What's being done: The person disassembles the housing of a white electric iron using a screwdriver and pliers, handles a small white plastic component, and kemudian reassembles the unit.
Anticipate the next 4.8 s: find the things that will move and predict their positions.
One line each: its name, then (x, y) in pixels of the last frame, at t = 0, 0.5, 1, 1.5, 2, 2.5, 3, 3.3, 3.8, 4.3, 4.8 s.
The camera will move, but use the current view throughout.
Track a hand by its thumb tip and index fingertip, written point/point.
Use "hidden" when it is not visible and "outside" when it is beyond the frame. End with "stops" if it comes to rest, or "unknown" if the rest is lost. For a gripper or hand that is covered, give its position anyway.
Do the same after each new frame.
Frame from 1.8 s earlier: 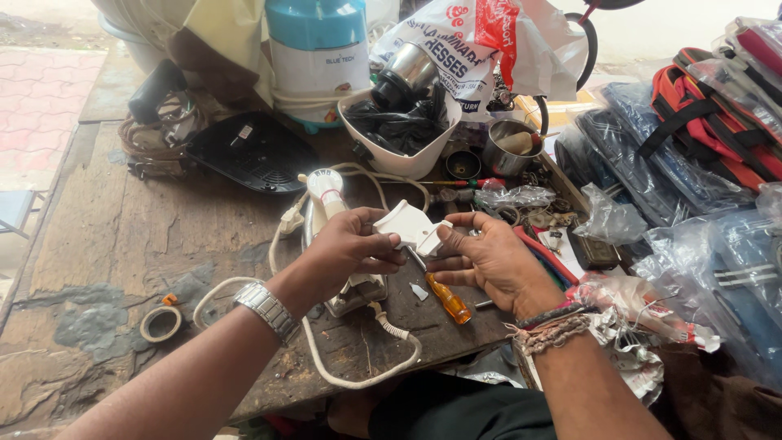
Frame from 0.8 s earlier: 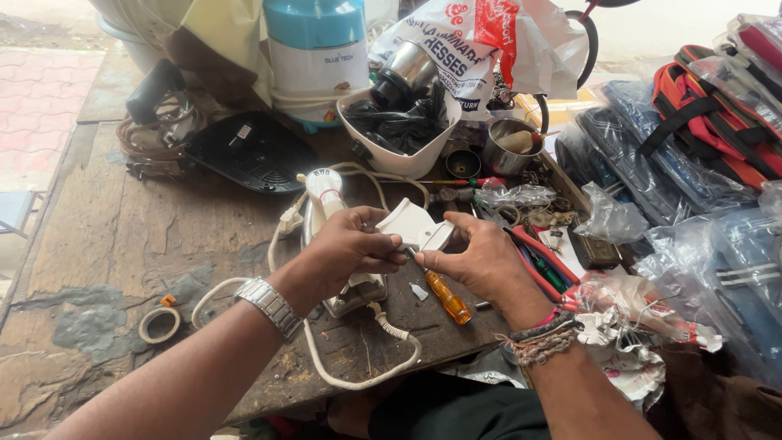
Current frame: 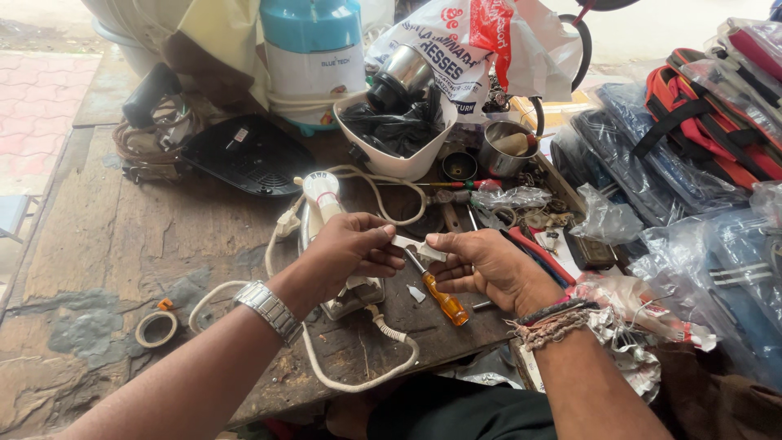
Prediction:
white plastic iron cover: (415, 247) (416, 255) (416, 247) (402, 221) (401, 225) (404, 237) (401, 247) stops
small white plastic fragment: (417, 295) (417, 295) (417, 295) (417, 295) (411, 296) (449, 217) (413, 226) (411, 231) (415, 231) stops
left hand: (390, 226)/(395, 233) (385, 221)/(388, 246) (390, 222)/(391, 242) (369, 197)/(380, 212) (367, 202)/(377, 226) (371, 210)/(374, 235) (379, 217)/(372, 242) stops
right hand: (434, 240)/(428, 255) (444, 219)/(455, 269) (443, 218)/(442, 259) (420, 290)/(423, 284) (413, 298)/(423, 290) (450, 220)/(452, 208) (416, 235)/(415, 220) (411, 236)/(411, 225) (417, 237)/(416, 226) (415, 235)/(413, 227) (420, 230)/(418, 217)

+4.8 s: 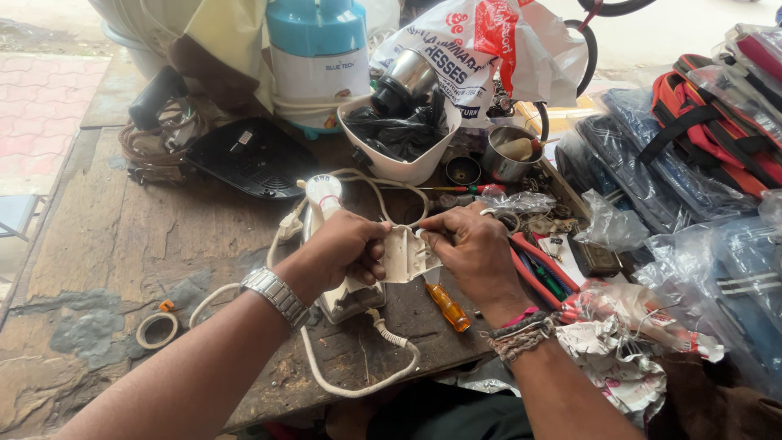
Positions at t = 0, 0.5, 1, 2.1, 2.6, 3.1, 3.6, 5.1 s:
white plastic iron cover: (407, 254) (406, 255) (408, 256) (402, 180) (413, 190) (431, 214) (433, 228) (171, 210)
small white plastic fragment: (419, 232) (418, 233) (423, 229) (406, 311) stops
left hand: (387, 223)/(377, 247) (387, 224)/(378, 246) (387, 223)/(376, 247) (371, 187)/(379, 180) (387, 203)/(387, 183) (397, 212)/(404, 197) (403, 226)/(415, 210) (132, 223)/(140, 212)
right hand: (424, 236)/(422, 224) (424, 238)/(420, 225) (428, 230)/(428, 218) (393, 255)/(383, 241) (373, 243)/(370, 240) (480, 211)/(481, 199) (456, 238)/(450, 223) (501, 204)/(505, 195)

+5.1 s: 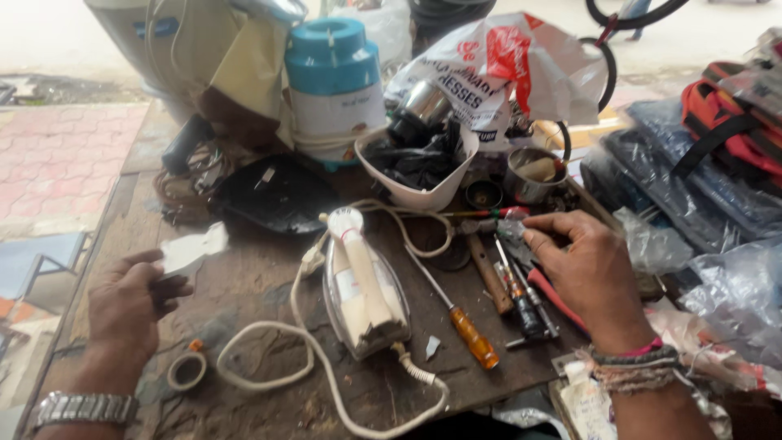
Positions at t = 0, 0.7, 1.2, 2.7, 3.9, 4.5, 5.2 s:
white plastic iron cover: (193, 248) (185, 280) (158, 302) stops
white electric iron: (364, 284) (364, 284) (356, 290) (333, 310) (334, 295) (334, 299) (339, 301)
white iron power cord: (352, 427) (352, 427) (352, 427) outside outside outside (250, 318)
left hand: (152, 267)/(161, 254) (192, 290)/(173, 263) (380, 309)/(368, 269) (373, 304)/(379, 267) (368, 349)/(372, 259) (377, 350)/(368, 262) (306, 274)/(326, 253)
right hand: (527, 235)/(531, 224) (513, 248)/(514, 237) (518, 388)/(516, 362) (402, 403)/(414, 367) (370, 433)/(365, 390) (368, 411)/(369, 398) outside/(391, 417)

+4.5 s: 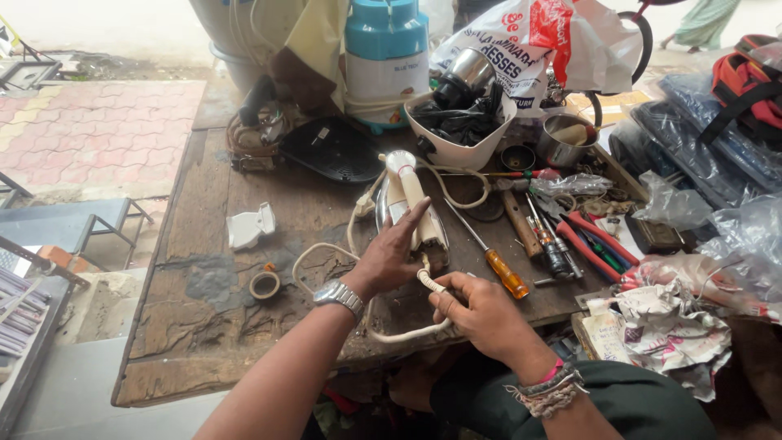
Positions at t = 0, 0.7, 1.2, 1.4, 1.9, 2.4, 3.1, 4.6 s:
white iron power cord: (390, 339) (336, 230) (388, 355) (369, 318) (350, 227) (361, 251) (362, 250) (331, 185)
left hand: (431, 266)/(427, 192) (379, 199)/(389, 188) (346, 186)/(348, 187) (451, 362)/(447, 361) (423, 217)/(402, 210) (438, 243)/(408, 206) (439, 242)/(433, 208) (430, 185)/(428, 168)
right hand: (431, 296)/(429, 292) (440, 345)/(441, 318) (452, 329)/(440, 310) (440, 326)/(409, 273) (474, 265)/(466, 255) (502, 189)/(507, 183) (513, 164)/(511, 157) (447, 248)/(442, 246)

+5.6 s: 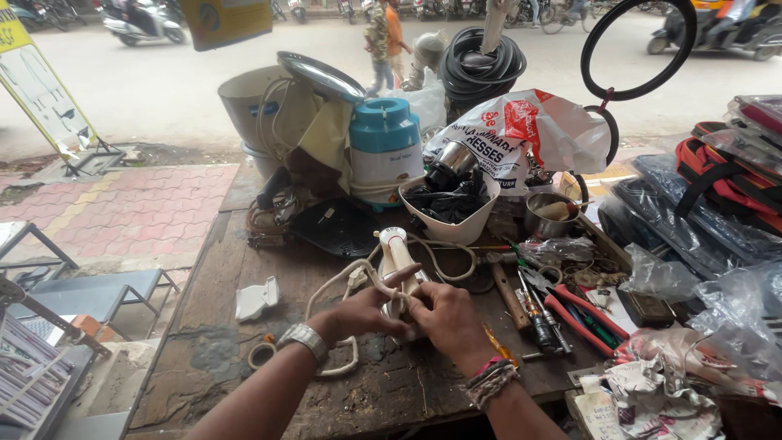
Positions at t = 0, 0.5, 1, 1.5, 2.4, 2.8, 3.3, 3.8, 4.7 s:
orange-handled screwdriver: (492, 339) (477, 331) (496, 387) (472, 411) (470, 407) (467, 408) (467, 416) (468, 415) (460, 417)
white electric iron: (401, 275) (402, 293) stops
left hand: (409, 332)/(419, 268) (411, 296)/(420, 271) stops
right hand: (408, 302)/(412, 298) (480, 353)/(490, 335) (499, 399)/(512, 376) (472, 421)/(481, 405) (469, 419)/(478, 403) (467, 421)/(476, 405) (465, 430)/(476, 410) (467, 432)/(479, 410) (459, 434)/(470, 412)

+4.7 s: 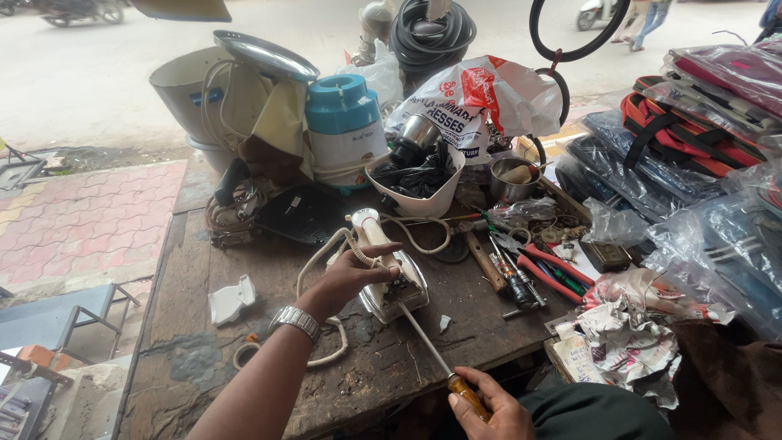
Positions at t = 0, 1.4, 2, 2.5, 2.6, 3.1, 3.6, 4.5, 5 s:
left hand: (396, 271)/(399, 248) (396, 274)/(399, 246) (390, 286)/(398, 247) (384, 282)/(400, 247) stops

